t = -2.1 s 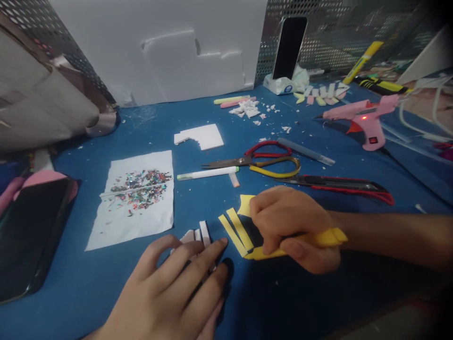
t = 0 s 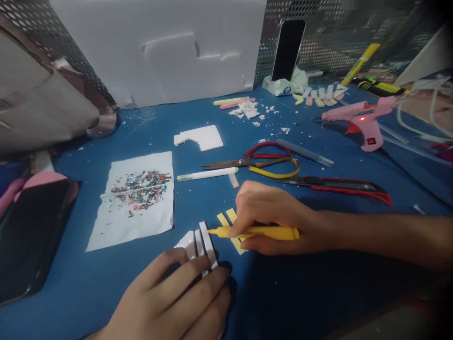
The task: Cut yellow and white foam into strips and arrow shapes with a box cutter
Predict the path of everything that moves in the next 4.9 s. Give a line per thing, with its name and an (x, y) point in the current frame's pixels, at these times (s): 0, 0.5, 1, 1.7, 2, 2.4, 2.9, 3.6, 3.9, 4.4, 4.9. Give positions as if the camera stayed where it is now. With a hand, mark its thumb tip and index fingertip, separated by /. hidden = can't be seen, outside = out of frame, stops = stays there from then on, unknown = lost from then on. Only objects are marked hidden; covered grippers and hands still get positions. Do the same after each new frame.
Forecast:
yellow marker: (255, 232) (247, 230) (250, 233) (255, 243) (257, 250) (262, 259) (243, 218) (231, 229) (231, 234) (233, 232) (234, 229)
left hand: (219, 302)/(232, 291) (219, 309)/(232, 295) (220, 302)/(233, 291) (219, 306)/(233, 297) (215, 304)/(229, 299) (214, 312)/(230, 307) (212, 318)/(228, 313) (216, 307)/(227, 304) (215, 306)/(225, 304) (217, 310)/(229, 303) (218, 306)/(229, 301)
right hand: (243, 252)/(237, 242) (238, 248)/(225, 239) (242, 254)/(225, 242) (246, 268)/(230, 258) (249, 280)/(234, 268) (255, 291)/(238, 279) (242, 234)/(220, 227) (235, 247)/(212, 234) (235, 252)/(212, 242) (237, 252)/(217, 244) (236, 250)/(217, 240)

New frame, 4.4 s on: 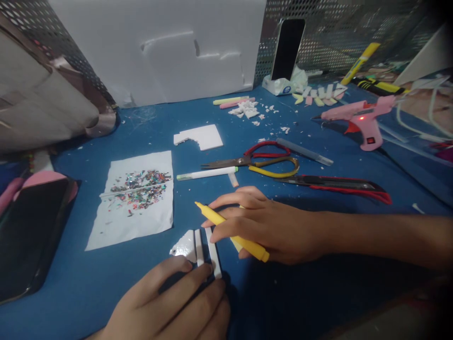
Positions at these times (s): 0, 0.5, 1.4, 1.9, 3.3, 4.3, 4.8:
yellow marker: (232, 231) (234, 228) (252, 239) (254, 248) (268, 266) stops
left hand: (217, 308)/(228, 302) (217, 305)/(228, 300) (216, 306)/(229, 300) (214, 305)/(229, 297) (218, 301)/(228, 293) (215, 308)/(230, 297) (213, 317)/(227, 305)
right hand: (237, 250)/(217, 243) (235, 249)/(216, 239) (247, 265)/(226, 249) (251, 275)/(229, 260) (263, 298)/(243, 284) (260, 295)/(242, 282) (259, 290)/(242, 281)

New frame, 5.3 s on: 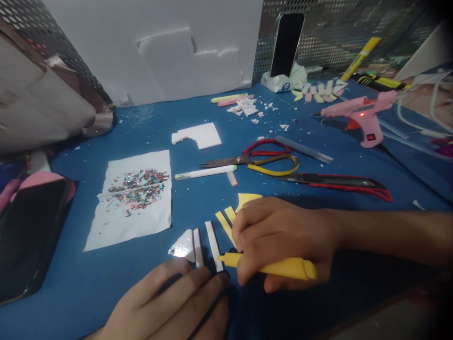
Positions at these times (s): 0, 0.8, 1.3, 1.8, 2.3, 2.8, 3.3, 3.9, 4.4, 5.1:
yellow marker: (267, 264) (270, 270) (265, 264) (255, 249) (250, 231) (255, 241) (265, 259) (252, 221) (261, 248) (261, 251)
right hand: (260, 298)/(243, 282) (264, 305)/(247, 290) (262, 301)/(239, 280) (250, 277)/(230, 260) (245, 248)/(228, 240) (249, 261)/(235, 252) (263, 291)/(244, 275) (246, 234)/(235, 232) (257, 277)/(245, 267) (258, 278)/(246, 274)

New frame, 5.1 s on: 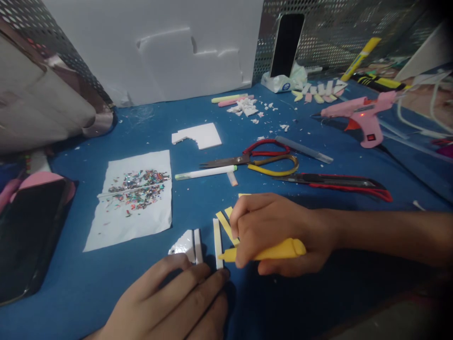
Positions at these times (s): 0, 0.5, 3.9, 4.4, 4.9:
yellow marker: (261, 251) (261, 242) (259, 250) (256, 240) (249, 218)
right hand: (258, 279)/(246, 274) (256, 265)/(244, 262) (255, 271)/(241, 265) (252, 260)/(240, 256) (245, 233)/(228, 226)

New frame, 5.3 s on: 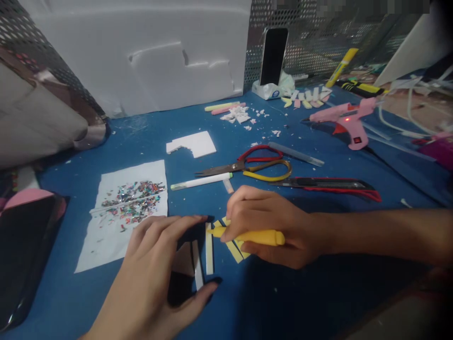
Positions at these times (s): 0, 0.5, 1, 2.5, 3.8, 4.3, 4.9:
yellow marker: (246, 235) (251, 253) (253, 251) (250, 254) (255, 247) (258, 265) (251, 233)
left hand: (206, 276)/(205, 237) (198, 264)/(199, 209) stops
right hand: (243, 253)/(228, 246) (250, 275)/(237, 266) (242, 263)/(247, 261) (238, 265)/(242, 260) (243, 259)/(249, 260) (244, 265)/(251, 266) (239, 240)/(248, 241)

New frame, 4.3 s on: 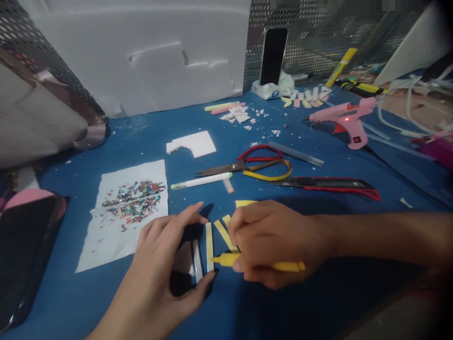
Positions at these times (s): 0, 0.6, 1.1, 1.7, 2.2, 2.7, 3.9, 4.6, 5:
yellow marker: (258, 263) (251, 232) (250, 231) (248, 229) (249, 236) (247, 229) (245, 226) (247, 227) (249, 247)
right hand: (244, 264)/(252, 265) (239, 239)/(248, 240) (238, 240)/(248, 243) (236, 234)/(245, 236) (236, 241)/(244, 242) (236, 233)/(241, 235) (234, 229)/(240, 234) (236, 232)/(243, 235) (239, 254)/(249, 256)

